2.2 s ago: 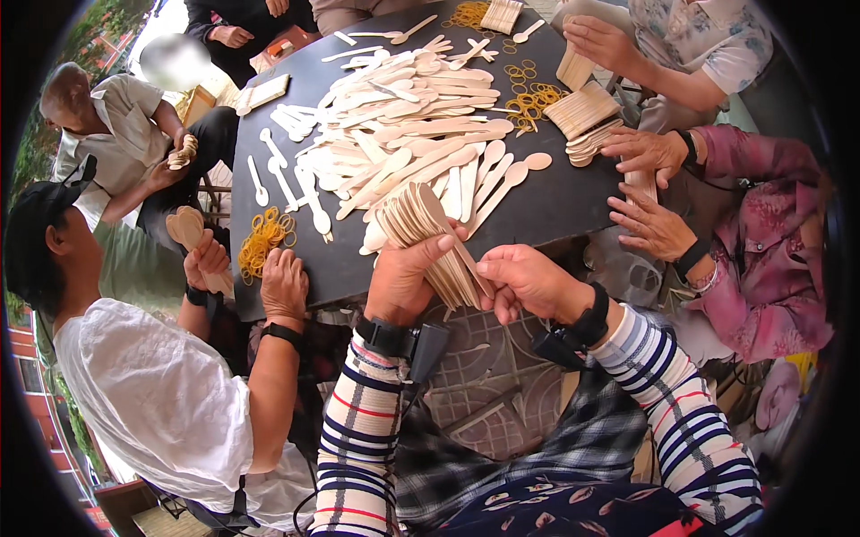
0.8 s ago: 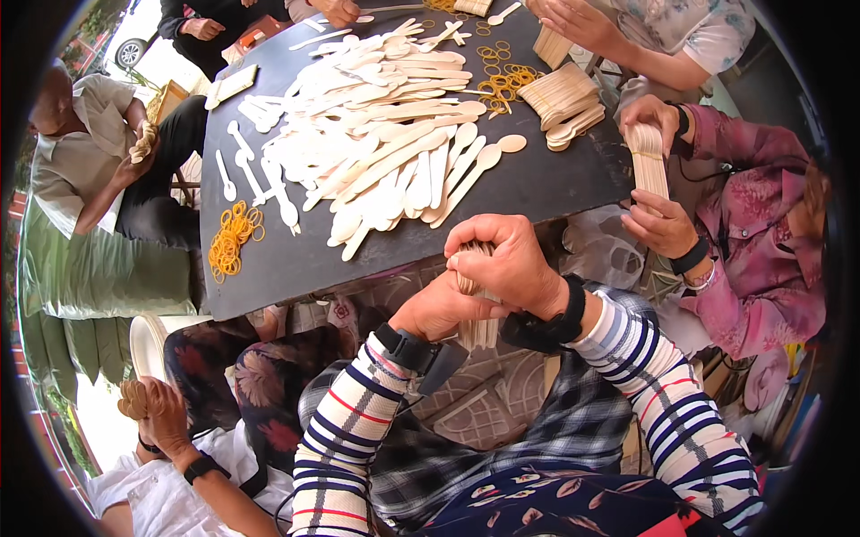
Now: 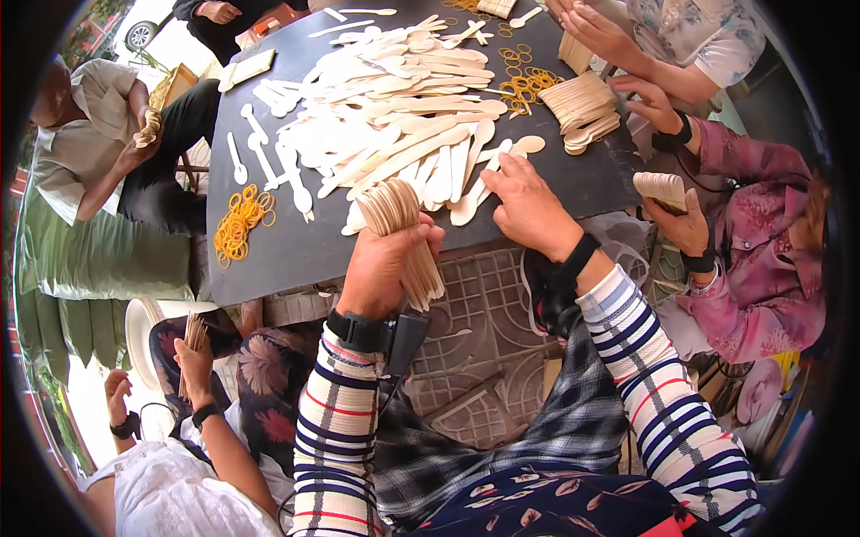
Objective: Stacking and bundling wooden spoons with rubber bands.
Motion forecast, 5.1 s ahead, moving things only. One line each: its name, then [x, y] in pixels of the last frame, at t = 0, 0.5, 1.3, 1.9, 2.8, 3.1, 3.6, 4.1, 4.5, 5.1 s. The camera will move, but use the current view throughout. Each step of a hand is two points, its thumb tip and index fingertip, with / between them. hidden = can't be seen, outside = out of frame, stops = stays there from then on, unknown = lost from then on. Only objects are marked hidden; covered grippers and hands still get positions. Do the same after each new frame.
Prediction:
stack of wooden spoons: [403, 239] [426, 246] [425, 233] [415, 224] [431, 235] [460, 255] [465, 253] [475, 257] [427, 242] [413, 236]
wooden spoon: [484, 183] [492, 204] [503, 214] [437, 200] hidden hidden hidden hidden hidden hidden
wooden spoon: [488, 189] [505, 202] [491, 210] [491, 210] [491, 210] [491, 210] [491, 210] [491, 210] [491, 210] [508, 212]
left hand: [425, 225]/[425, 220] [444, 231]/[448, 224] [443, 221]/[448, 210] [427, 213]/[432, 199] [460, 238]/[459, 219] [501, 279]/[502, 240] [491, 260]/[492, 229] [506, 287]/[505, 249] [457, 235]/[457, 230] [422, 209]/[434, 202]
right hand: [507, 195]/[491, 176] [520, 195]/[505, 187] [525, 187]/[527, 186] [456, 208]/[461, 208] [451, 208]/[435, 167] [456, 244]/[429, 231] [451, 266]/[434, 244] [461, 258]/[444, 249] [525, 156]/[516, 143] [547, 210]/[548, 213]

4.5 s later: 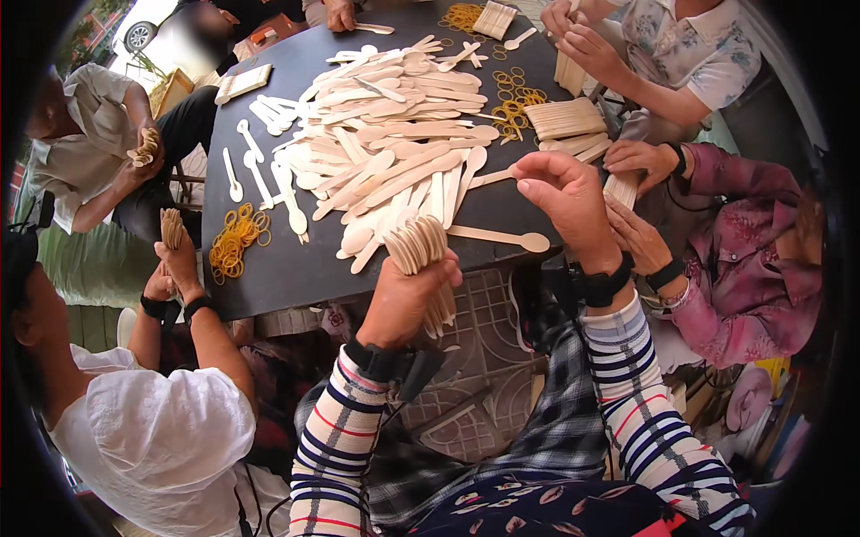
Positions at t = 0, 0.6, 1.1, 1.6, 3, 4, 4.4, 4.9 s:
stack of wooden spoons: [425, 268] [412, 263] [407, 258] [452, 257] [365, 263] [394, 250] [414, 248] [425, 256]
wooden spoon: hidden hidden hidden hidden hidden [515, 197] [516, 209] [451, 225]
left hand: [454, 262]/[454, 257] [421, 238]/[432, 231] [411, 232]/[421, 222] [468, 259]/[473, 242] [381, 248]/[379, 239] [409, 236]/[407, 225] [425, 234]/[430, 222] [436, 239]/[442, 224]
right hand: [521, 188]/[513, 175] [540, 236]/[541, 239] [533, 235]/[531, 240] [504, 252]/[489, 248] [442, 249]/[447, 211] [519, 205]/[523, 209] [522, 213]/[522, 222] [478, 251]/[481, 256]

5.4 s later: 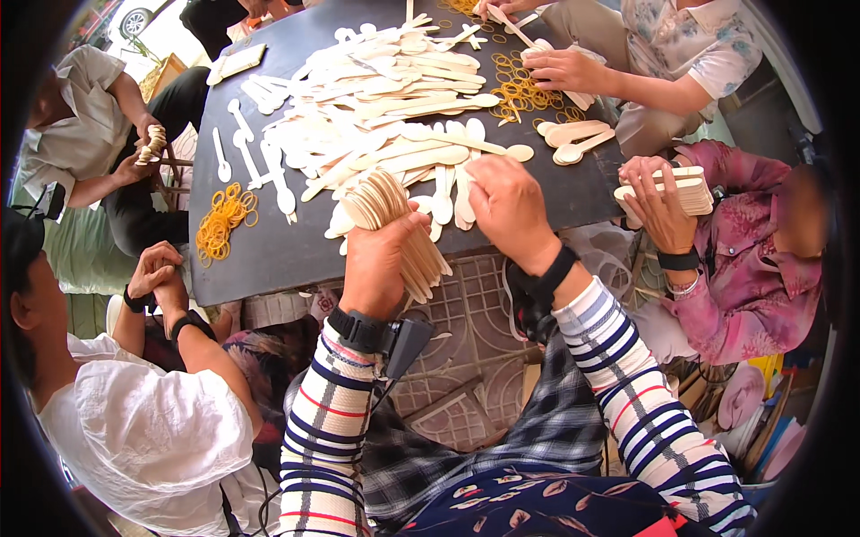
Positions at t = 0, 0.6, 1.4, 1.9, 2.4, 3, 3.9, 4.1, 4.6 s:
stack of wooden spoons: [396, 231] [384, 235] [401, 225] [392, 219] [391, 220] [391, 221] [392, 223] [395, 223] [421, 233]
wooden spoon: [457, 140] [462, 140] [432, 217] hidden hidden hidden hidden hidden hidden
wooden spoon: hidden hidden [474, 171] [474, 171] [476, 158] [480, 159] [424, 181] [417, 201] hidden
right hand: [474, 183]/[471, 172] [497, 161]/[493, 161] [465, 241]/[456, 239] [498, 190]/[499, 194] [484, 195]/[494, 197] [494, 194]/[503, 194] [456, 224]/[461, 224] [453, 229]/[457, 228] [452, 235]/[448, 178]

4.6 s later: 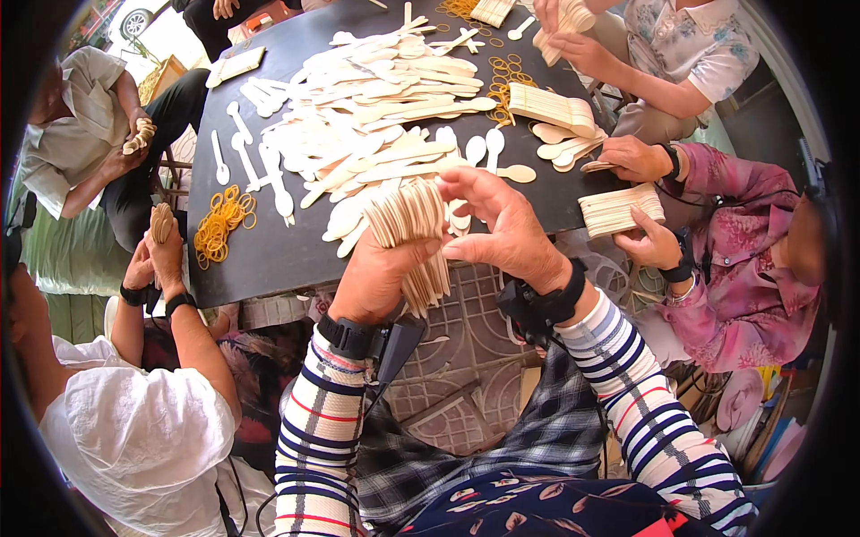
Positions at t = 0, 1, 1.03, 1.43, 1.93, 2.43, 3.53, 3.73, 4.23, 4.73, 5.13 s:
stack of wooden spoons: [414, 242] [414, 253] [408, 250] [396, 236] [405, 233] [417, 232] [472, 314] [483, 328] [423, 304] [427, 314] [435, 296]
wooden spoon: [492, 160] [492, 160] [492, 160] [496, 156] [427, 212] hidden hidden hidden hidden hidden hidden
left hand: [430, 236]/[429, 209] [437, 250]/[442, 237] [428, 243]/[433, 229] [410, 223]/[419, 211] [414, 219]/[422, 202] [435, 227]/[433, 204] [495, 311]/[507, 297] [508, 330]/[519, 312] [431, 312]/[451, 287] [436, 327]/[458, 299] [447, 322]/[465, 297]
right hand: [444, 244]/[441, 187] [482, 180]/[486, 179] [482, 179]/[489, 179] [499, 181]/[503, 183] [454, 238]/[460, 244] [456, 240]/[454, 187] [459, 305]/[446, 288] [472, 310]/[454, 283] [445, 351]/[430, 325] [439, 361]/[427, 335] [437, 366]/[429, 339]

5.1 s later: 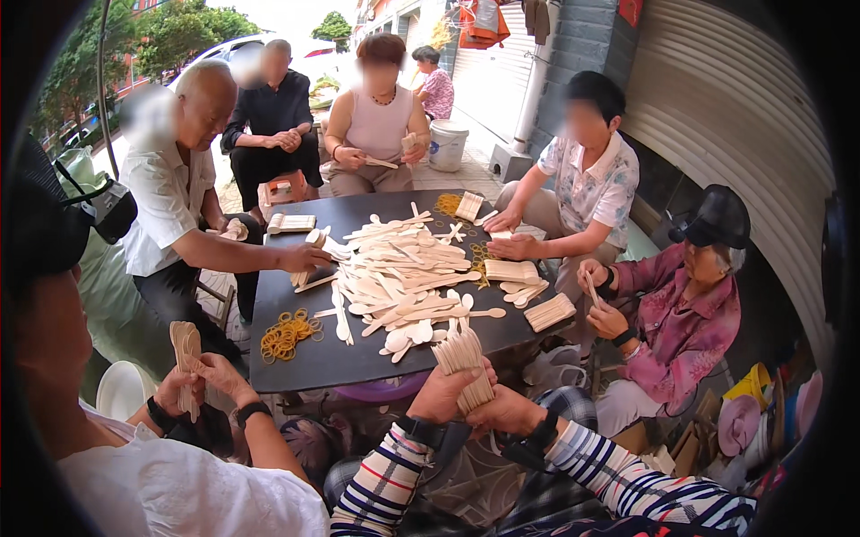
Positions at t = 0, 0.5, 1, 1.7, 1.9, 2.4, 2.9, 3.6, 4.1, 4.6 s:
stack of wooden spoons: [465, 368] [460, 372] [394, 346] [393, 350] [394, 347] [431, 350] [453, 353] [452, 346] [452, 353] [409, 348]
wooden spoon: hidden hidden hidden [431, 311] [448, 282] [457, 351] [467, 355] [473, 354] hidden hidden
left hand: [477, 371]/[483, 362] [475, 369]/[478, 362] [405, 338]/[402, 333] [405, 342]/[400, 337] [405, 339]/[400, 335] [442, 340]/[441, 337] [467, 348]/[466, 345] [465, 343]/[461, 335] [461, 350]/[460, 343] [419, 342]/[416, 336]
right hand: [468, 419]/[459, 406] [463, 417]/[455, 409] [483, 329]/[484, 326] [459, 314]/[459, 313] [475, 296]/[473, 295] [469, 320]/[464, 321] [467, 326]/[459, 317] [465, 328]/[449, 309] [464, 334]/[448, 313] [458, 343]/[458, 332]

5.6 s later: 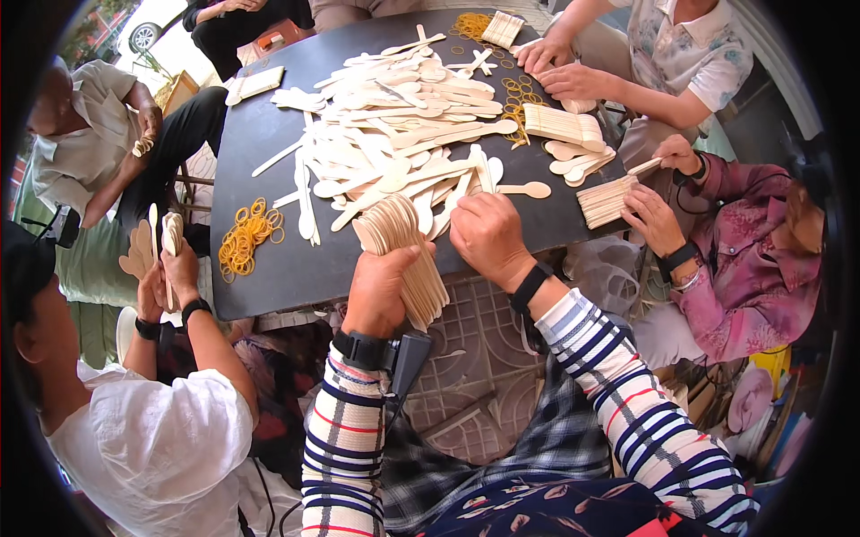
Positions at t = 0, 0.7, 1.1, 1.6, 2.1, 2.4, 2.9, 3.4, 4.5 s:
stack of wooden spoons: [403, 258] [392, 253] [438, 269] [451, 270] [452, 276] [451, 284] [465, 286] [472, 290] [428, 284]
wooden spoon: [481, 181] [504, 196] [489, 251] [476, 269] hidden hidden hidden hidden hidden
left hand: [416, 247]/[417, 233] [401, 247]/[403, 226] [456, 268]/[461, 249] [464, 274]/[470, 245] [466, 280]/[470, 252] [467, 285]/[474, 260] [484, 294]/[492, 273] [493, 296]/[493, 272] [446, 269]/[448, 257]
right hand: [456, 222]/[463, 226] [559, 159]/[554, 161] [513, 195]/[506, 201] [477, 216]/[475, 224] [467, 238]/[449, 208] [467, 261]/[439, 224] [459, 277]/[433, 235] [458, 277]/[432, 240] [463, 323]/[477, 282]

